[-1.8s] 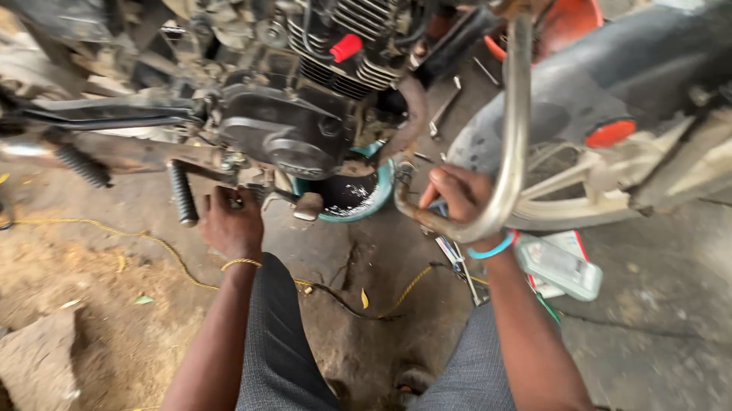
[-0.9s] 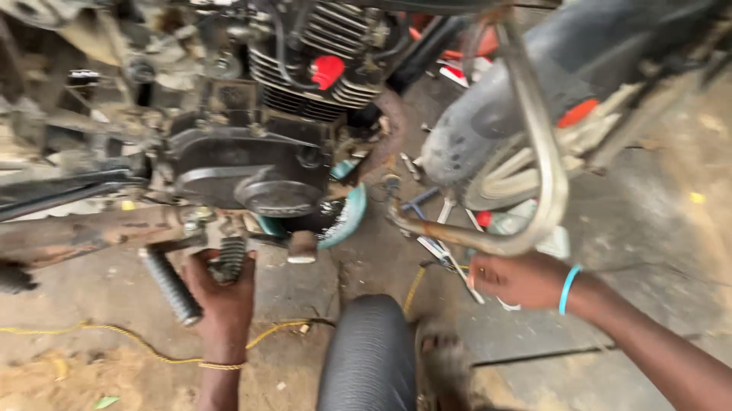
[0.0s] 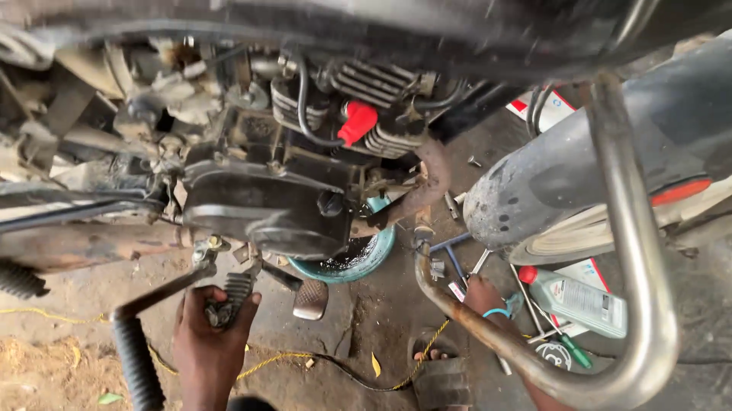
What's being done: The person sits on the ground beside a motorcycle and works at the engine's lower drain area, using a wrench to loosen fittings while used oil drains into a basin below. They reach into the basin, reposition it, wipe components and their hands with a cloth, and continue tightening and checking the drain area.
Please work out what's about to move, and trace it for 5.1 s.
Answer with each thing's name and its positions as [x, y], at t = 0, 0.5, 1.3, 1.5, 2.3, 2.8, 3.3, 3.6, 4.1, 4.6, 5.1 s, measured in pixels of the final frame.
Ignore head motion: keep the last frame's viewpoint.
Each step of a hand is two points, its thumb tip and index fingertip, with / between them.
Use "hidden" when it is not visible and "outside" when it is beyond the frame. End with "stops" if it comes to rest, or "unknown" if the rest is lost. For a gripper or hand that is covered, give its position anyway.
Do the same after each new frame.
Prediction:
blue T-handle socket wrench: [453, 256] [453, 256] [495, 303] [486, 282] [466, 271] hidden hidden hidden hidden hidden hidden
left hand: [256, 297]/[219, 300] [250, 299]/[215, 301] [402, 338]/[406, 328] [409, 306]/[409, 297] [371, 278]/[371, 270] [362, 230]/[363, 220] [365, 224]/[364, 213] [360, 220]/[359, 212] [362, 223]/[357, 201] [358, 217]/[357, 207] [357, 218]/[356, 208]
right hand: [468, 291]/[473, 283] [454, 279]/[461, 270] [508, 325]/[506, 316] [495, 305]/[496, 299] [436, 227]/[416, 233] [425, 193]/[421, 188] [425, 178]/[396, 185] [408, 188]/[390, 196] [406, 196]/[395, 192] [414, 196]/[399, 207] [415, 188]/[404, 197]

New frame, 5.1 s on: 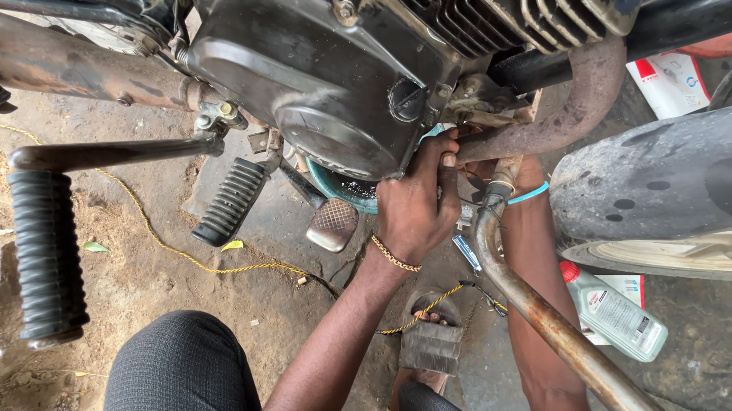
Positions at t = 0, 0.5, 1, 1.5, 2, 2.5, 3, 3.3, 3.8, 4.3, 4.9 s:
left hand: [446, 159]/[451, 144] [445, 158]/[448, 145] [447, 156]/[450, 143] [446, 154]/[448, 144] [461, 152]/[463, 139] [445, 152]/[450, 138] [448, 147]/[453, 138] [450, 146]/[451, 142] [451, 146]/[452, 141] [457, 141]/[455, 138] [447, 156]/[450, 150]
right hand: [507, 143]/[487, 149] [476, 157]/[471, 155] [527, 116]/[489, 113] [532, 117]/[485, 107] [522, 120]/[486, 108] [519, 153]/[503, 136] [509, 159]/[515, 123] [518, 154]/[498, 154] [520, 150]/[495, 134] [513, 135]/[481, 124] [528, 140]/[501, 126]

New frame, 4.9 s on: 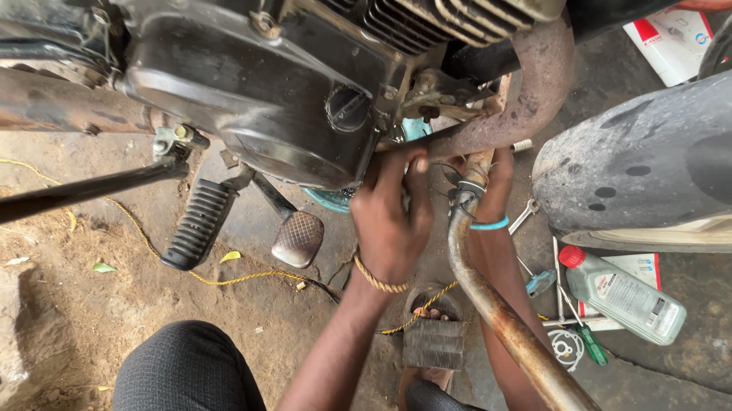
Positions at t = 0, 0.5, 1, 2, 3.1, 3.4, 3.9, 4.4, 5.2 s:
dirty grey cloth rag: hidden hidden hidden hidden [387, 298] [418, 291] [448, 291] [407, 274] hidden
left hand: [417, 164]/[420, 158] [403, 164]/[400, 142] [405, 160]/[396, 136] [405, 157]/[400, 138] [357, 269]/[373, 262] [410, 272]/[414, 260] [440, 286]/[426, 247] [423, 274]/[407, 274] [401, 210]/[393, 162]
right hand: [507, 137]/[479, 124] [486, 164]/[468, 155] [501, 156]/[475, 143] [517, 154]/[462, 134] [458, 270]/[445, 272] [424, 279]/[422, 266] [468, 257]/[453, 254] [522, 162]/[508, 165] [453, 182]/[458, 160]

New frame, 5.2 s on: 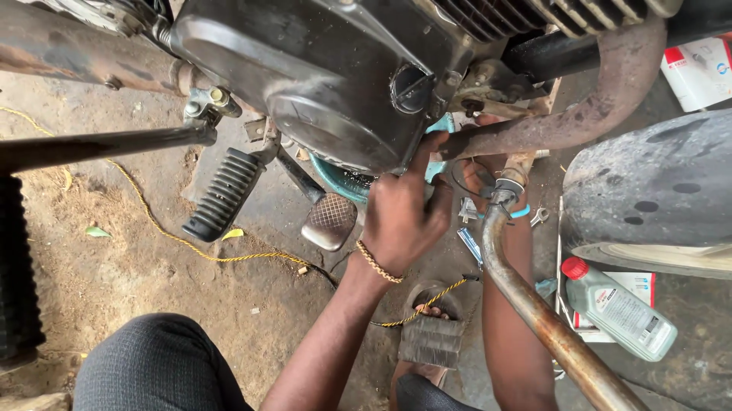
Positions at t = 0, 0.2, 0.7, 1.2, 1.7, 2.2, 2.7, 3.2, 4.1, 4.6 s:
left hand: [439, 182]/[440, 131] [431, 179]/[431, 114] [421, 175]/[423, 140] [436, 148]/[441, 139] [443, 132]/[445, 117] [447, 109]/[432, 101] [450, 111]/[442, 103] [449, 112]/[443, 103] [446, 113]/[440, 100] [443, 109]/[436, 94]
right hand: [482, 165]/[488, 144] [508, 140]/[484, 132] [538, 137]/[502, 136] [535, 150]/[499, 141] [513, 215]/[489, 203] [513, 149]/[493, 139] [465, 164]/[479, 132] [530, 140]/[491, 132] [520, 217]/[498, 223] [460, 144]/[434, 92]

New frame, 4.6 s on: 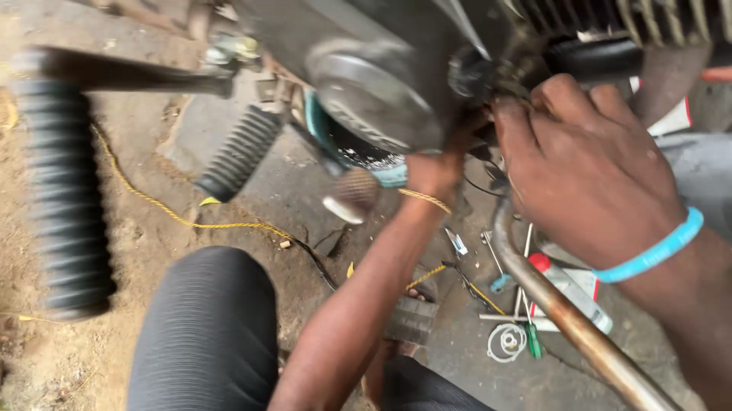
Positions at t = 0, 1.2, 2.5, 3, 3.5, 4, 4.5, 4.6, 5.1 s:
teal plastic basin: [366, 137] [366, 137] [366, 137] [366, 137] [366, 137] [378, 173] [403, 233] [412, 240] [414, 250]
dirty grey cloth rag: hidden hidden hidden [445, 275] [495, 290] [499, 292] [506, 320] stops
left hand: [480, 119]/[473, 103] [496, 131]/[460, 110] [416, 184]/[428, 186] [438, 257]/[420, 237] [404, 208]/[397, 195] [331, 208]/[332, 202] [322, 273]/[320, 266] [330, 274]/[330, 266] [330, 271]/[335, 261]
right hand: [523, 154]/[507, 102] [515, 149]/[496, 125] [665, 266]/[659, 251] [459, 257]/[444, 240] [487, 279]/[500, 276] [478, 266]/[486, 257] [476, 219]/[474, 206] [492, 219]/[493, 210] [485, 224]/[484, 218]

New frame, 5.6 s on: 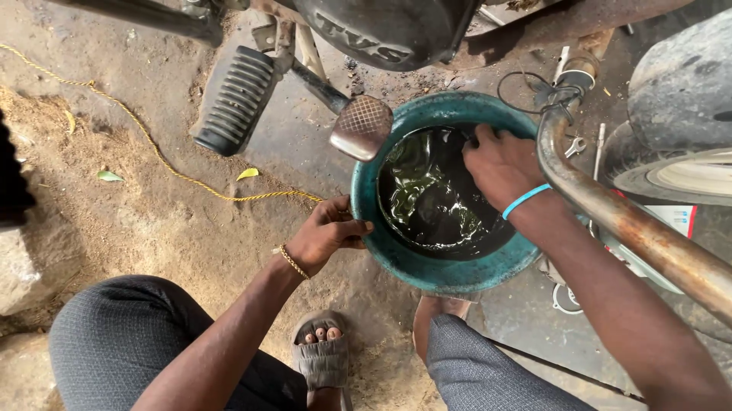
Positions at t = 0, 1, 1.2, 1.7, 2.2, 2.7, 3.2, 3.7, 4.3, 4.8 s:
teal plastic basin: [450, 192] [318, 180] [294, 174] [282, 176] stops
left hand: [368, 225]/[371, 216] [262, 227]/[265, 217] [237, 213]/[236, 211] [330, 206]/[328, 188] [517, 69]/[524, 79] [553, 40]/[544, 10] [541, 25]/[530, 7] [546, 14]/outside [555, 2]/[538, 7] [547, 5]/[543, 7]
right hand: [490, 166]/[481, 153] [378, 187]/[377, 179] [375, 184]/[375, 174] [640, 199]/[663, 166] [584, 8]/outside [595, 11]/outside outside outside outside outside

